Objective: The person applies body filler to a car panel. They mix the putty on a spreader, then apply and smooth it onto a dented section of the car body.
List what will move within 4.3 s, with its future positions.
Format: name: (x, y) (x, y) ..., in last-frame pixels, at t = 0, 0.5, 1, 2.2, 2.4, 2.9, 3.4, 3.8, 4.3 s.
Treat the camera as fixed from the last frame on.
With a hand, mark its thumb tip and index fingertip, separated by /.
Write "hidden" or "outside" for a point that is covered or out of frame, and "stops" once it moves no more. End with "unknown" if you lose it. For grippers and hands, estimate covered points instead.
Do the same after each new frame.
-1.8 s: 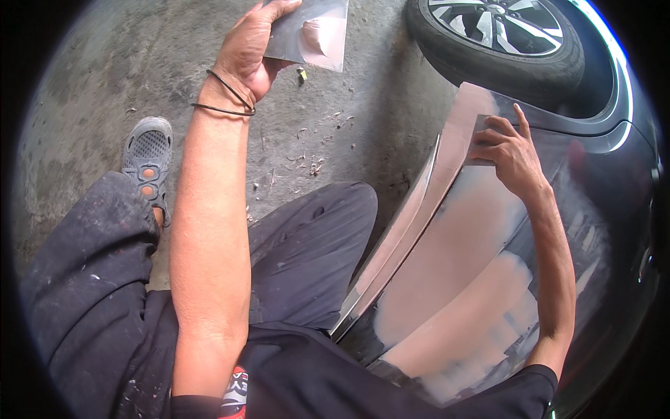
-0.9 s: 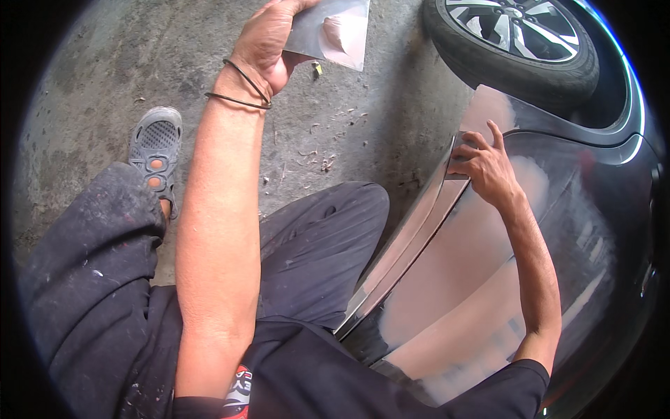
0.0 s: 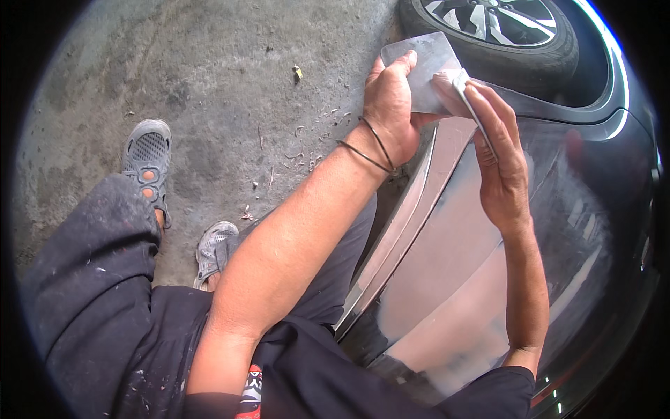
large metal spreader with pink filler: (427, 73) (392, 50) (388, 50) (403, 89) (344, 55) (326, 53) (322, 49) (325, 51) (314, 36)
small metal spreader: (474, 110) (459, 126) (456, 160) (430, 128) (492, 129) (469, 123) (456, 116) (455, 115) (473, 113)
left hand: (410, 52)/(418, 54) (368, 26)/(384, 29) (369, 25)/(375, 24) (395, 68)/(400, 63) (342, 33)/(340, 31) (317, 29)/(317, 27) (313, 25)/(315, 23) (315, 27)/(316, 26) (304, 15)/(305, 15)
right hand: (478, 135)/(462, 97) (464, 144)/(445, 125) (466, 176)/(446, 173) (449, 151)/(421, 140) (509, 147)/(474, 137) (485, 136)/(457, 134) (475, 126)/(447, 132) (473, 125)/(446, 130) (491, 129)/(462, 126)

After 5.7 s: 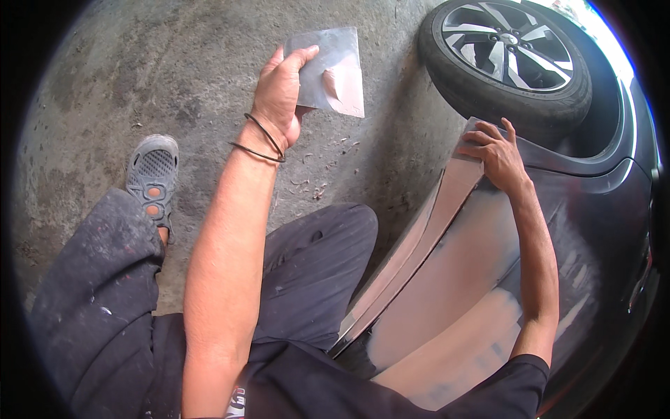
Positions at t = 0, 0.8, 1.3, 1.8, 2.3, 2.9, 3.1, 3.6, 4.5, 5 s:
large metal spreader with pink filler: (327, 69) (323, 60) (319, 62) (343, 74) (436, 109) (400, 91) (406, 97) (413, 89) (473, 65) (476, 51)
small metal spreader: (474, 140) (481, 156) (464, 160) (503, 180) (478, 183) (458, 173) (459, 173) (532, 157) (551, 117) (491, 89)
left hand: (312, 46)/(315, 42) (307, 40)/(309, 37) (303, 40)/(307, 37) (339, 55)/(338, 51) (416, 85)/(423, 86) (386, 64)/(386, 62) (392, 70)/(393, 65) (405, 64)/(404, 61) (471, 40)/(471, 40) (469, 35)/(471, 32)
right hand: (488, 156)/(463, 151) (500, 177)/(469, 168) (479, 175)/(451, 172) (524, 199)/(494, 187) (489, 203)/(473, 175) (472, 186)/(447, 189) (471, 188)/(448, 189) (550, 179)/(520, 164) (563, 143)/(546, 106) (507, 116)/(485, 89)

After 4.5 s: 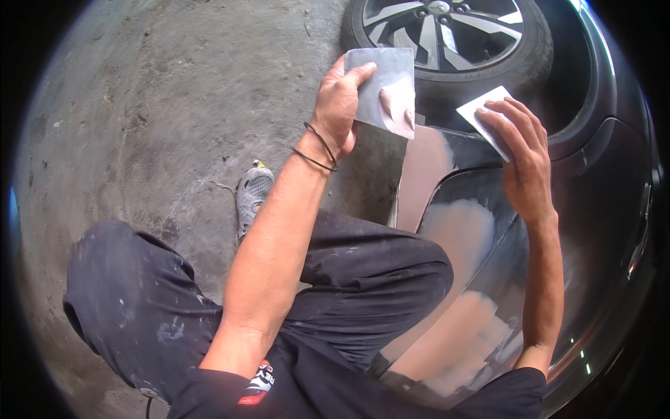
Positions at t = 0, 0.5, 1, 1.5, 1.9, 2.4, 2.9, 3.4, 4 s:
large metal spreader with pink filler: (382, 90) (380, 74) (287, 63) (294, 65) (298, 66) (290, 65) (316, 76) (315, 91) (357, 119)
small metal spreader: (489, 120) (405, 119) (448, 160) (449, 156) (437, 146) (425, 138) (471, 150) (426, 140) (382, 153)
left hand: (369, 65)/(374, 56) (364, 60)/(370, 49) (259, 33)/(272, 21) (269, 52)/(276, 42) (276, 51)/(282, 43) (271, 48)/(275, 39) (298, 59)/(303, 50) (301, 77)/(305, 69) (343, 96)/(352, 88)
right hand: (510, 144)/(478, 113) (432, 140)/(395, 128) (458, 176)/(433, 169) (448, 172)/(434, 168) (448, 162)/(424, 159) (441, 152)/(414, 152) (476, 168)/(456, 166) (444, 156)/(414, 151) (407, 173)/(375, 166)

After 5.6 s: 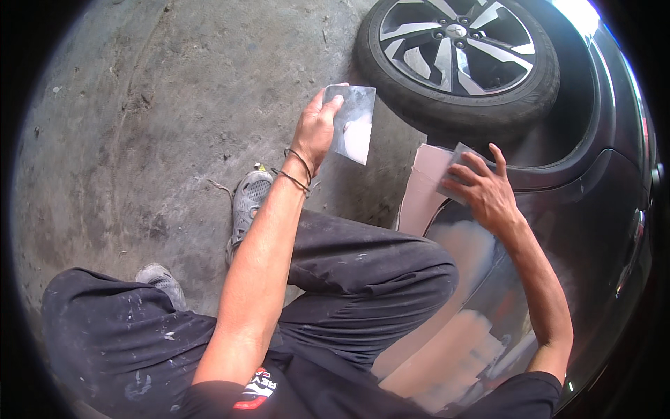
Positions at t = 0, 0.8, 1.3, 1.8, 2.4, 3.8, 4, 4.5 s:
large metal spreader with pink filler: (351, 123) (346, 122) (360, 134) (397, 113) (360, 101) (408, 111) (380, 87) (361, 95)
small metal spreader: (464, 173) (441, 156) (473, 173) (440, 137) (427, 171) (473, 158) (465, 171) (418, 201)
left hand: (339, 98)/(349, 89) (334, 98)/(345, 88) (349, 110)/(359, 102) (376, 94)/(384, 85) (339, 80)/(345, 74) (381, 92)/(392, 84) (351, 65)/(358, 60) (331, 75)/(338, 69)
right hand: (469, 189)/(447, 185) (451, 173)/(429, 170) (483, 196)/(457, 185) (447, 173)/(429, 143) (428, 191)/(411, 185) (482, 183)/(463, 153) (469, 191)/(451, 172) (426, 213)/(405, 213)

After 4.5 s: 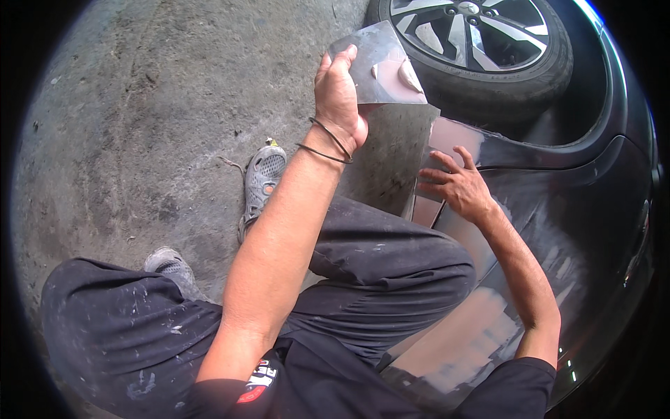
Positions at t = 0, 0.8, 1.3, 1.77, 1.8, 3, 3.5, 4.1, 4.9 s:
large metal spreader with pink filler: (380, 66) (381, 77) (419, 113) (363, 88) (364, 87) (424, 96) (394, 98) (385, 113) (402, 123)
small metal spreader: (434, 176) (477, 171) (472, 138) (434, 178) (434, 177) (464, 118) (475, 156) (431, 195) (418, 148)
left hand: (349, 46)/(355, 40) (357, 56)/(359, 51) (402, 88)/(407, 81) (343, 70)/(351, 63) (342, 69)/(351, 63) (403, 77)/(409, 71) (379, 74)/(390, 67) (372, 90)/(380, 83) (396, 112)/(408, 107)
right hand: (442, 188)/(421, 188) (484, 189)/(466, 187) (484, 160)/(470, 125) (446, 191)/(423, 190) (444, 190)/(422, 189) (474, 155)/(459, 113) (489, 184)/(460, 164) (432, 215)/(418, 211) (434, 169)/(400, 153)

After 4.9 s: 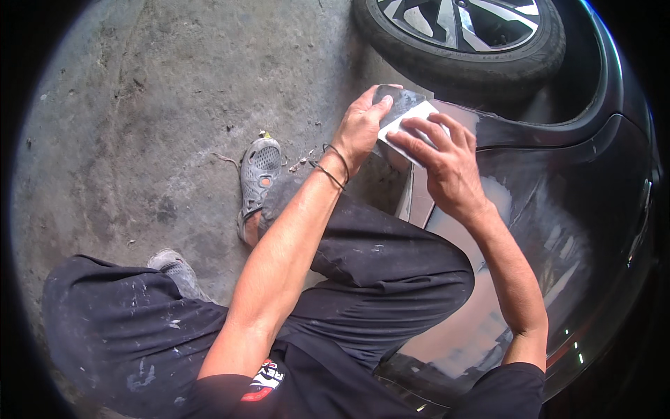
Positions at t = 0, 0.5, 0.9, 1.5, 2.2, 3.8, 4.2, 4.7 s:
large metal spreader with pink filler: (396, 108) (368, 88) (368, 90) (369, 89) (360, 100) (395, 110) (414, 98) (383, 73)
small metal spreader: (412, 132) (446, 169) (446, 159) (435, 157) (469, 161) (468, 126) (463, 120) (433, 165)
left hand: (389, 97)/(401, 92) (351, 62)/(360, 53) (352, 64)/(360, 54) (355, 64)/(363, 52) (348, 77)/(357, 67) (376, 89)/(386, 79) (394, 78)/(399, 69) (354, 54)/(359, 46)
right hand: (430, 152)/(395, 138) (449, 192)/(428, 181) (448, 184)/(430, 174) (441, 176)/(422, 167) (473, 186)/(454, 177) (490, 159)/(462, 134) (468, 157)/(449, 127) (440, 191)/(417, 185)

